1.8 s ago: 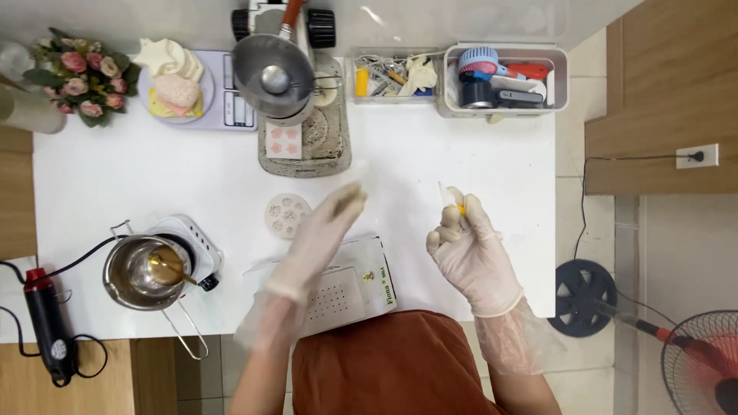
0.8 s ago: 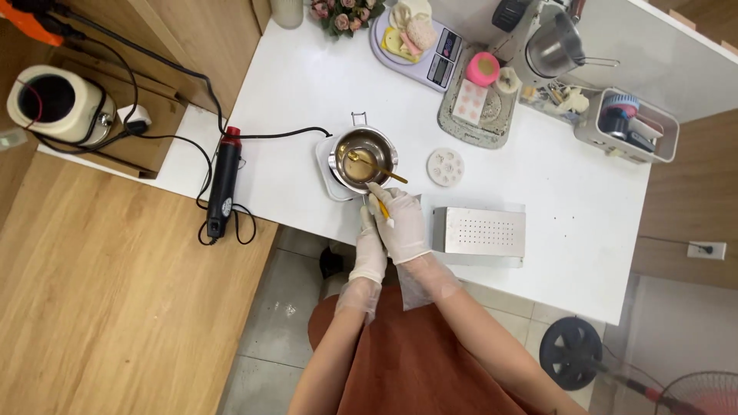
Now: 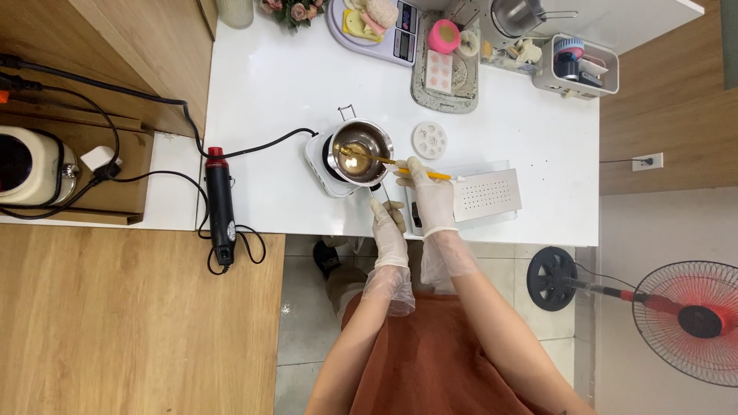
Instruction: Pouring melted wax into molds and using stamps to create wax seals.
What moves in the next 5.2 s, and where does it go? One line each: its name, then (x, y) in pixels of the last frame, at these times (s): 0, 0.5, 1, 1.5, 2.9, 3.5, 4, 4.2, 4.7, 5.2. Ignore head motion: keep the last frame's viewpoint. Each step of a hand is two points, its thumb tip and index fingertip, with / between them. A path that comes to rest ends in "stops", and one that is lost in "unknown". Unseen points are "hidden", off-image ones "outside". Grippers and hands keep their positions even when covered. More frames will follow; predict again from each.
yellow-handled craft tool: (424, 174) (414, 179) (434, 185) (575, 184) (737, 140) (603, 61) (525, 45) (533, 40) (525, 79) (493, 66)
steel melting pot with wire handle: (361, 153) (357, 149) (359, 153) (357, 152) (378, 127) stops
flat white glove box: (473, 199) (473, 199) (473, 199) (473, 199) (473, 199) (467, 187) (457, 185) (457, 187) (459, 188) (463, 191)
left hand: (372, 200)/(399, 209) (370, 200)/(395, 204) (371, 200)/(397, 207) (364, 199)/(391, 208) (471, 201)/(458, 217) (492, 207)/(477, 161) (488, 207)/(471, 165) (486, 209)/(472, 167) (487, 211)/(474, 166) (484, 208)/(477, 163)
right hand: (408, 164)/(400, 165) (392, 177)/(391, 180) (405, 182)/(402, 186) (528, 169)/(513, 170) (633, 143)/(613, 146) (547, 84)/(533, 83) (500, 66)/(493, 67) (501, 59)/(493, 61) (482, 98)/(481, 108) (454, 90)/(456, 101)

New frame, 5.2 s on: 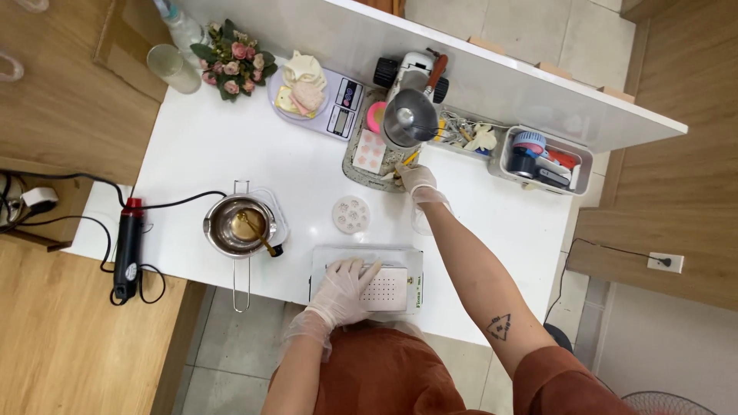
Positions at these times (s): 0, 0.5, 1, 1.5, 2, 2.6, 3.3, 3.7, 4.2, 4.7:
round white silicone mold: (351, 214) (351, 214) (346, 208) (354, 222) (426, 255) (359, 262) (352, 263) (351, 254) (356, 255) (362, 262)
perforated metal box: (378, 288) (378, 285) (373, 281) (372, 283) (380, 287) (366, 277) stops
flat white glove box: (368, 278) (367, 274) (365, 273) (362, 272) (369, 275) (364, 264) (364, 261) (361, 261) (363, 266) (375, 265)
left hand: (369, 306)/(375, 257) (379, 305)/(377, 255) (370, 307)/(376, 260) (372, 305)/(374, 254) (374, 309)/(378, 255) (354, 297)/(312, 270) (355, 293)/(321, 260) (348, 290)/(318, 260) (346, 294)/(317, 262) (354, 293)/(326, 260)
right hand: (398, 163)/(403, 173) (390, 184)/(397, 184) (353, 224)/(341, 187) (358, 222)/(362, 208) (440, 254)/(438, 257) (373, 260)/(379, 259) (364, 258)/(379, 260) (366, 258)/(378, 253) (378, 257)/(380, 255) (384, 265)/(388, 261)

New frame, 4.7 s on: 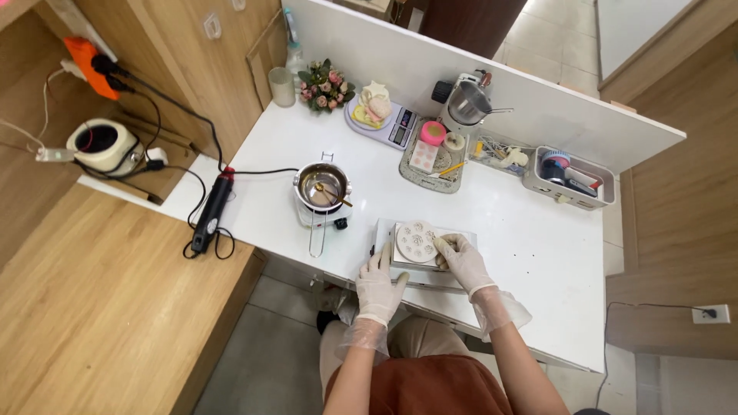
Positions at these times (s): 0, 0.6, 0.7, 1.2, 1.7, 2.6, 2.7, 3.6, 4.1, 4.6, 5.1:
small gold spoon: (334, 196) (334, 196) (334, 196) (334, 196) (334, 196) (334, 196) (334, 196) (334, 196) (341, 202) (327, 180) (338, 190)
round white silicone mold: (417, 241) (421, 245) (425, 250) (428, 255) (423, 255) (424, 238) (423, 239) (415, 238) stops
left hand: (407, 276)/(384, 243) (406, 278)/(384, 243) (406, 281)/(385, 244) (400, 290)/(390, 249) (396, 291)/(388, 250) (378, 310)/(323, 313) (383, 326)/(327, 322) (265, 261)/(245, 258) (325, 235)/(341, 246) (336, 224)/(362, 230) (345, 231)/(370, 231)
right hand: (438, 241)/(439, 244) (444, 246)/(442, 251) (447, 247)/(445, 253) (449, 251)/(447, 256) (442, 249)/(440, 258) (443, 239)/(444, 240) (437, 243)/(443, 239) (437, 212)/(447, 201) (355, 217)/(365, 206) (332, 174)/(332, 175) (349, 181)/(345, 189)

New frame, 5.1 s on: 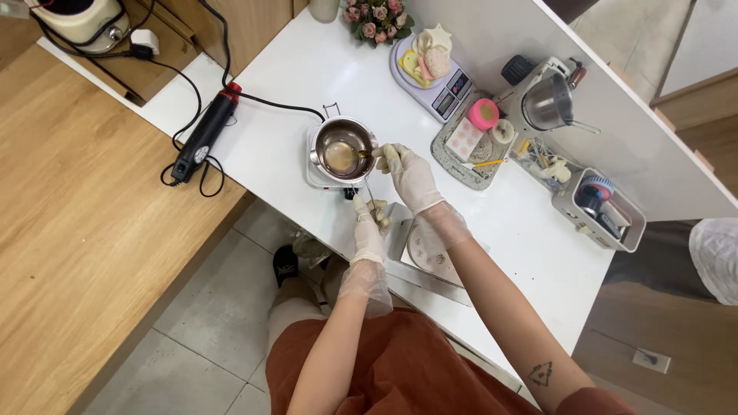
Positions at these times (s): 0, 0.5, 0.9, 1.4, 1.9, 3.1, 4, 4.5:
small gold spoon: (369, 154) (359, 172) (353, 172) (348, 169) (359, 171) (367, 164) (365, 164) (377, 151)
right hand: (386, 149)/(376, 155) (386, 156)/(374, 170) (382, 157)/(367, 167) (373, 171)/(364, 170) (378, 187)/(373, 172) (382, 182)/(381, 173) (377, 177)/(383, 175) (384, 154)/(382, 146)

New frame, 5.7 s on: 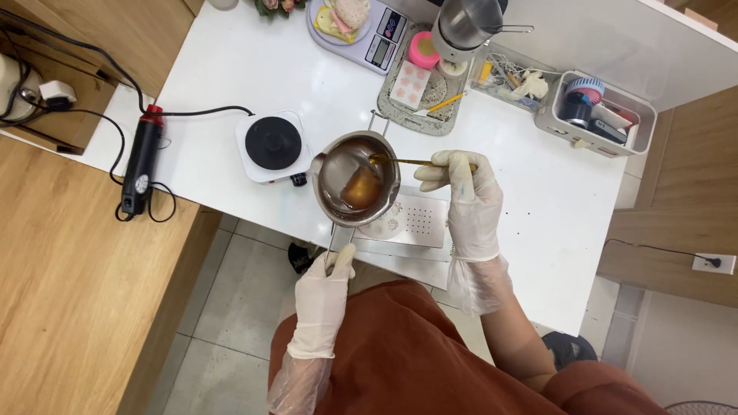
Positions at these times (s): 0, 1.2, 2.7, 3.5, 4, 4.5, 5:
steel melting pot with wire handle: (356, 178) (350, 191) (341, 192) (355, 193) (351, 188) stops
small gold spoon: (415, 163) (395, 190) (413, 207) (389, 198) (403, 198) (412, 203) (415, 205)
left hand: (350, 250)/(349, 270) (340, 259)/(332, 275) (332, 258)/(327, 276) (341, 260)/(330, 268) (341, 257)/(330, 268) stops
right hand: (458, 159)/(441, 160) (431, 169)/(415, 181) (446, 209)/(433, 212) (429, 185)/(412, 192) (450, 184)/(433, 191) (456, 194)/(439, 200) (461, 205)/(447, 205)

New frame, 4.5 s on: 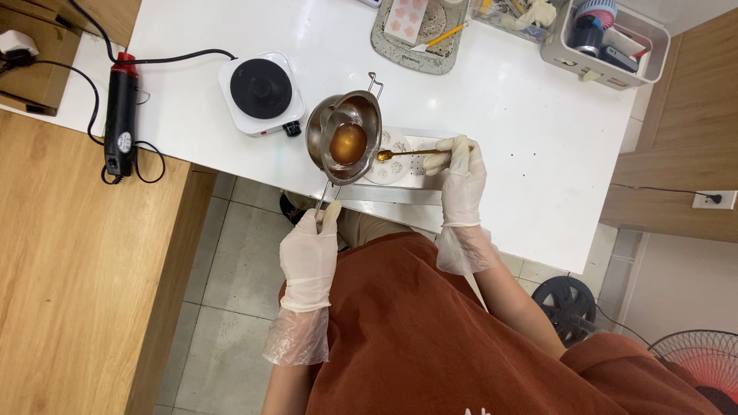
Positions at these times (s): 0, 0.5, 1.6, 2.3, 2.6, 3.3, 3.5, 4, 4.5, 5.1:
small gold spoon: (414, 152) (417, 154) (407, 147) (413, 156) (405, 159) (392, 138) (395, 140) (416, 151) (416, 152) (419, 144)
right hand: (461, 139)/(442, 146) (467, 150)/(452, 152) (455, 132)/(437, 140) (457, 155)/(441, 157) (441, 158)/(428, 160) (439, 122)/(420, 130) (444, 121)/(424, 131) (466, 136)/(448, 145) (465, 146)/(448, 149) (475, 137)/(456, 140)

